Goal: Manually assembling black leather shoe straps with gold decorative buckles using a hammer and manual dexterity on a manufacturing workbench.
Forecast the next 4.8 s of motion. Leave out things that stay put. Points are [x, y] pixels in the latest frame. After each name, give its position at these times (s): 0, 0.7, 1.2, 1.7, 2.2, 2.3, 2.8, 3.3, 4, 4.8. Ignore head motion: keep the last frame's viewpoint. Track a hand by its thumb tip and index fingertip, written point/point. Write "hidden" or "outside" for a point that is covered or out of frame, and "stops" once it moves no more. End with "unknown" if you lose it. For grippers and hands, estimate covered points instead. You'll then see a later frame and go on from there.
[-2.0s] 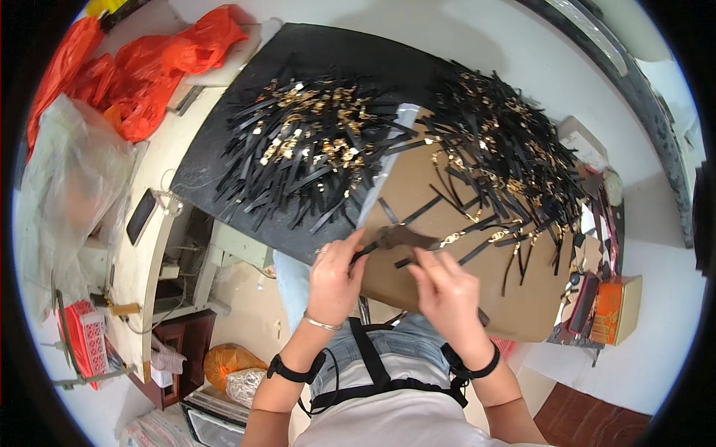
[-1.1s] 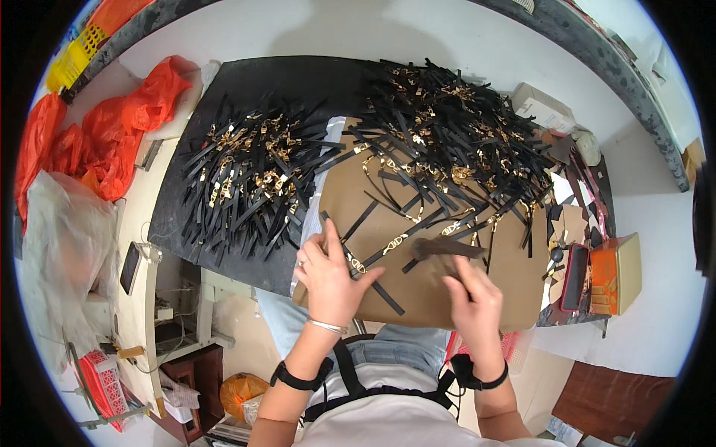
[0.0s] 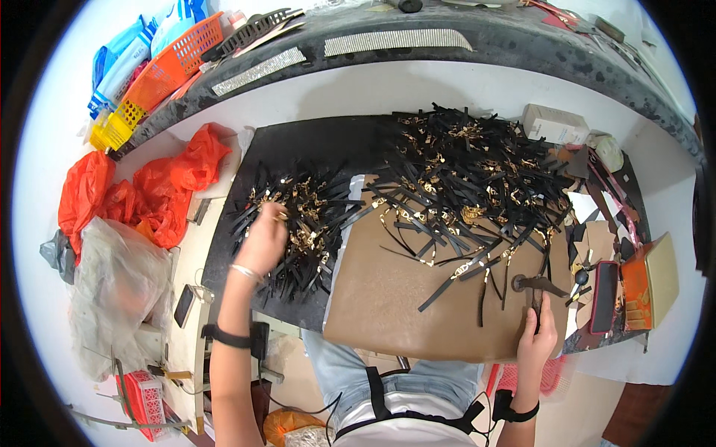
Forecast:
metal hammer with dark handle: [537, 299] [534, 300] [537, 297] [541, 296] [539, 304] [531, 306] [500, 313] [495, 314] [465, 332] [447, 315]
bunch of black straps with gold buckles: hidden [443, 220] [401, 279] [386, 286] [393, 284] [393, 284] [393, 284] [393, 289] [395, 295] [388, 303]
left hand: [282, 224]/[281, 211] [434, 228]/[423, 222] [392, 291]/[393, 286] [360, 306]/[355, 296] [371, 268]/[367, 264] [373, 274]/[369, 269] [366, 271]/[362, 267] [368, 303]/[377, 288] [368, 346]/[371, 337] [364, 329]/[362, 325]
right hand: [535, 311]/[547, 291] [530, 311]/[544, 291] [532, 312]/[545, 291] [537, 309]/[550, 289] [534, 319]/[547, 297] [524, 322]/[537, 300] [494, 325]/[505, 307] [491, 327]/[499, 309] [464, 347]/[467, 329] [445, 328]/[450, 310]

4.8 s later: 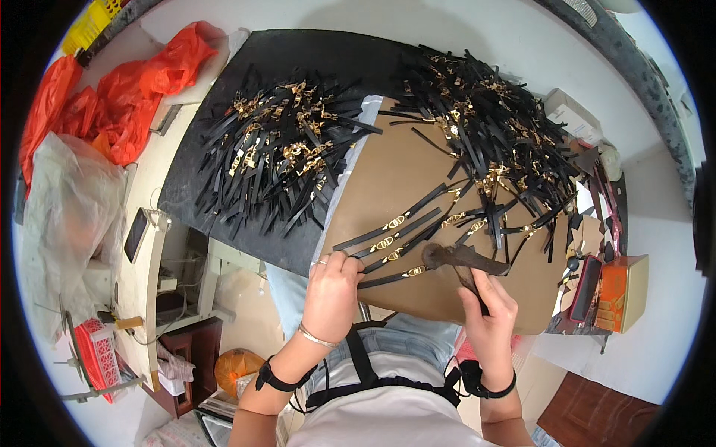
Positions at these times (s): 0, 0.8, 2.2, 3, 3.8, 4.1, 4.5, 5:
metal hammer with dark handle: [465, 274] [427, 256] [517, 288] [443, 276] [518, 274] [493, 282] [467, 270] [480, 276]
bunch of black straps with gold buckles: [392, 248] [391, 251] [404, 243] [390, 254] [400, 244] [398, 251] [401, 254] [406, 251]
left hand: [360, 276]/[359, 271] [358, 278]/[355, 272] [395, 266]/[404, 257] [354, 297]/[370, 285] [444, 239]/[436, 237] [372, 274]/[366, 278] [389, 269]/[380, 272] [397, 275]/[375, 240]
right hand: [461, 287]/[470, 269] [429, 268]/[429, 244] [509, 303]/[522, 282] [438, 290]/[442, 260] [512, 287]/[525, 266] [488, 298]/[502, 275] [464, 283]/[473, 258] [477, 291]/[485, 269]

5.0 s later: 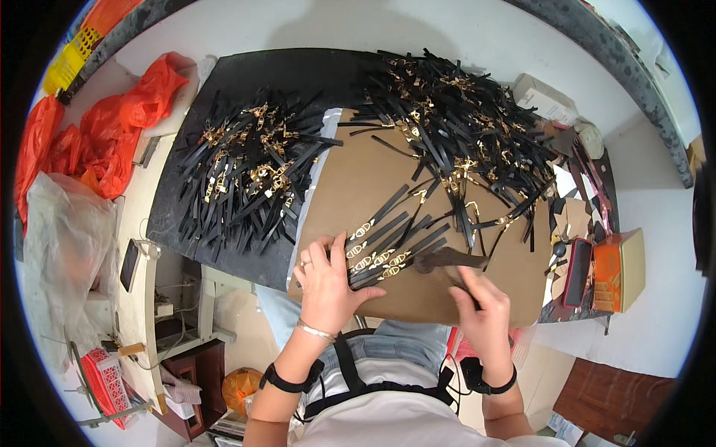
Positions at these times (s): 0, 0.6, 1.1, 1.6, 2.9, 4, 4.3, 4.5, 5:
metal hammer with dark handle: [455, 274] [493, 278] [491, 278] [491, 277] [508, 292] [412, 293] [411, 281] [471, 256] [481, 276]
bunch of black straps with gold buckles: [378, 257] [377, 263] [254, 130] hidden hidden hidden hidden hidden hidden
black strap with gold buckle: hidden hidden hidden hidden [419, 279] [370, 276] stops
black strap with gold buckle: hidden hidden hidden hidden [374, 276] [415, 271] stops
left hand: [372, 281]/[345, 250] [351, 274]/[345, 259] [258, 140]/[251, 114] [420, 195]/[424, 185] [387, 286]/[393, 273] [330, 257]/[329, 249] [336, 240]/[335, 232] [376, 217]/[373, 208] [378, 237]/[374, 230]
right hand: [454, 290]/[459, 267] [490, 292]/[500, 270] [488, 292]/[496, 269] [484, 290]/[495, 269] [501, 306]/[513, 286] [408, 307]/[403, 274] [411, 295]/[412, 266] [467, 275]/[479, 250] [477, 293]/[490, 269]

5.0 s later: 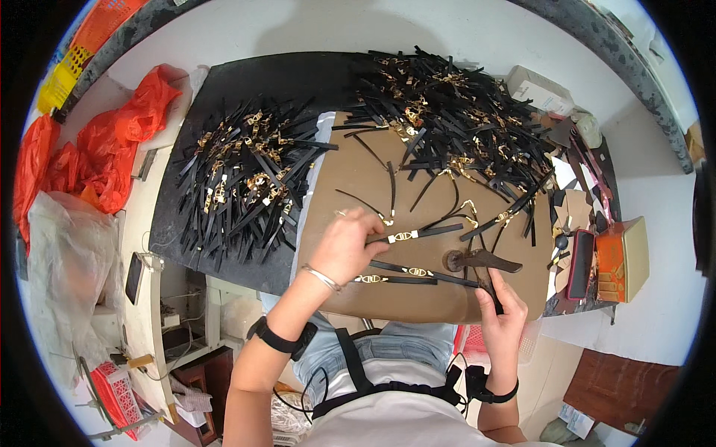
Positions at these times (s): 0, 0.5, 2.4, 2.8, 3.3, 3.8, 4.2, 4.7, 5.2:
metal hammer with dark handle: [483, 274] [460, 266] [509, 285] [412, 292] [504, 271] [529, 274] [521, 277] [533, 270] [537, 269]
black strap with gold buckle: [403, 236] [392, 250] hidden hidden hidden hidden hidden hidden hidden
black strap with gold buckle: [387, 219] [387, 219] [388, 276] [359, 286] [367, 282] [300, 117] hidden hidden hidden
bunch of black straps with gold buckles: [467, 210] [467, 210] [467, 210] [467, 210] [467, 210] [467, 210] [457, 221] [380, 277] [372, 261]
left hand: [378, 240]/[374, 233] [359, 270]/[376, 254] [348, 293]/[357, 278] [341, 310]/[353, 290] [341, 305]/[353, 288] [268, 133]/[268, 122] [436, 226]/[429, 217] [350, 297]/[343, 293] [340, 266]/[332, 272]
right hand: [480, 291]/[492, 267] [455, 282]/[464, 263] [504, 295]/[515, 276] [418, 306]/[413, 280] [499, 290]/[510, 263] [525, 285]/[532, 268] [517, 291]/[524, 270] [530, 281]/[536, 265] [535, 281]/[540, 265]

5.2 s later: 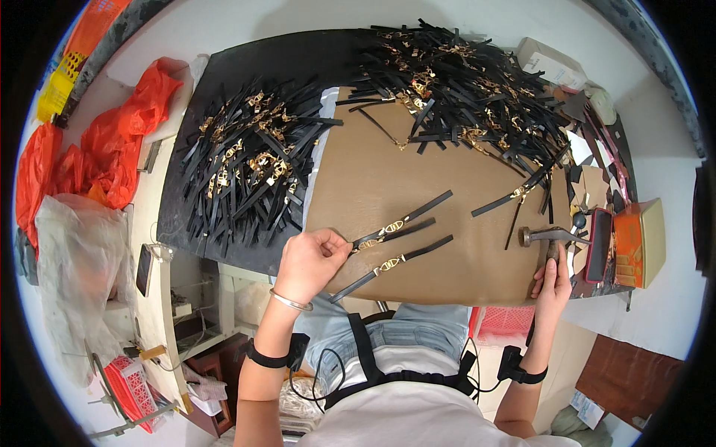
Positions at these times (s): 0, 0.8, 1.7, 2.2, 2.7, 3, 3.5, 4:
metal hammer with dark handle: [554, 248] [515, 266] [425, 247] [420, 230] [425, 229] [543, 250] [538, 262] [535, 261]
bunch of black straps with gold buckles: [380, 239] [371, 242] [364, 245] [362, 246] [371, 243] [367, 221] [256, 104] hidden
left hand: [348, 246]/[340, 252] [377, 281]/[372, 273] [341, 273]/[337, 269] [346, 277]/[338, 269] [348, 275]/[333, 247] [330, 237]/[327, 229] [244, 119]/[234, 100] [443, 127]/[448, 123]
right hand: [552, 260]/[557, 243] [507, 284]/[520, 256] [420, 265]/[420, 245] [423, 248]/[422, 218] [429, 247]/[429, 219] [536, 266]/[549, 244] [531, 274]/[541, 254] [531, 274]/[540, 253]

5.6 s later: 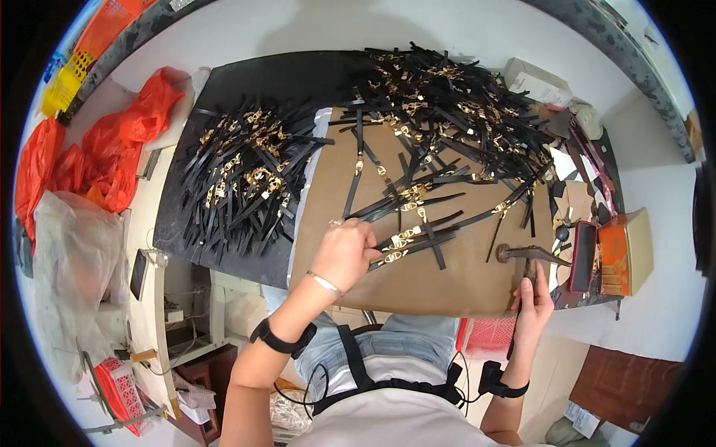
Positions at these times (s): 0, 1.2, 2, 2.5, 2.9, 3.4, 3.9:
metal hammer with dark handle: [530, 268] [428, 256] [399, 248] [528, 247] [525, 249] [491, 265] [490, 240]
bunch of black straps with gold buckles: [401, 241] [381, 247] [383, 252] [402, 266] [217, 132] hidden hidden
bunch of black straps with gold buckles: [407, 198] [407, 198] [407, 198] [407, 198] [407, 198] [411, 193] [372, 254]
left hand: [377, 251]/[368, 245] [345, 266]/[354, 250] [352, 270]/[347, 251] [365, 279]/[366, 269] [221, 155]/[216, 148] [382, 208]/[369, 201] [345, 291]/[337, 285]
right hand: [524, 280]/[535, 261] [430, 272]/[431, 247] [403, 263]/[401, 237] [522, 260]/[531, 240] [521, 261]/[531, 242] [484, 280]/[494, 258] [487, 257]/[494, 235]

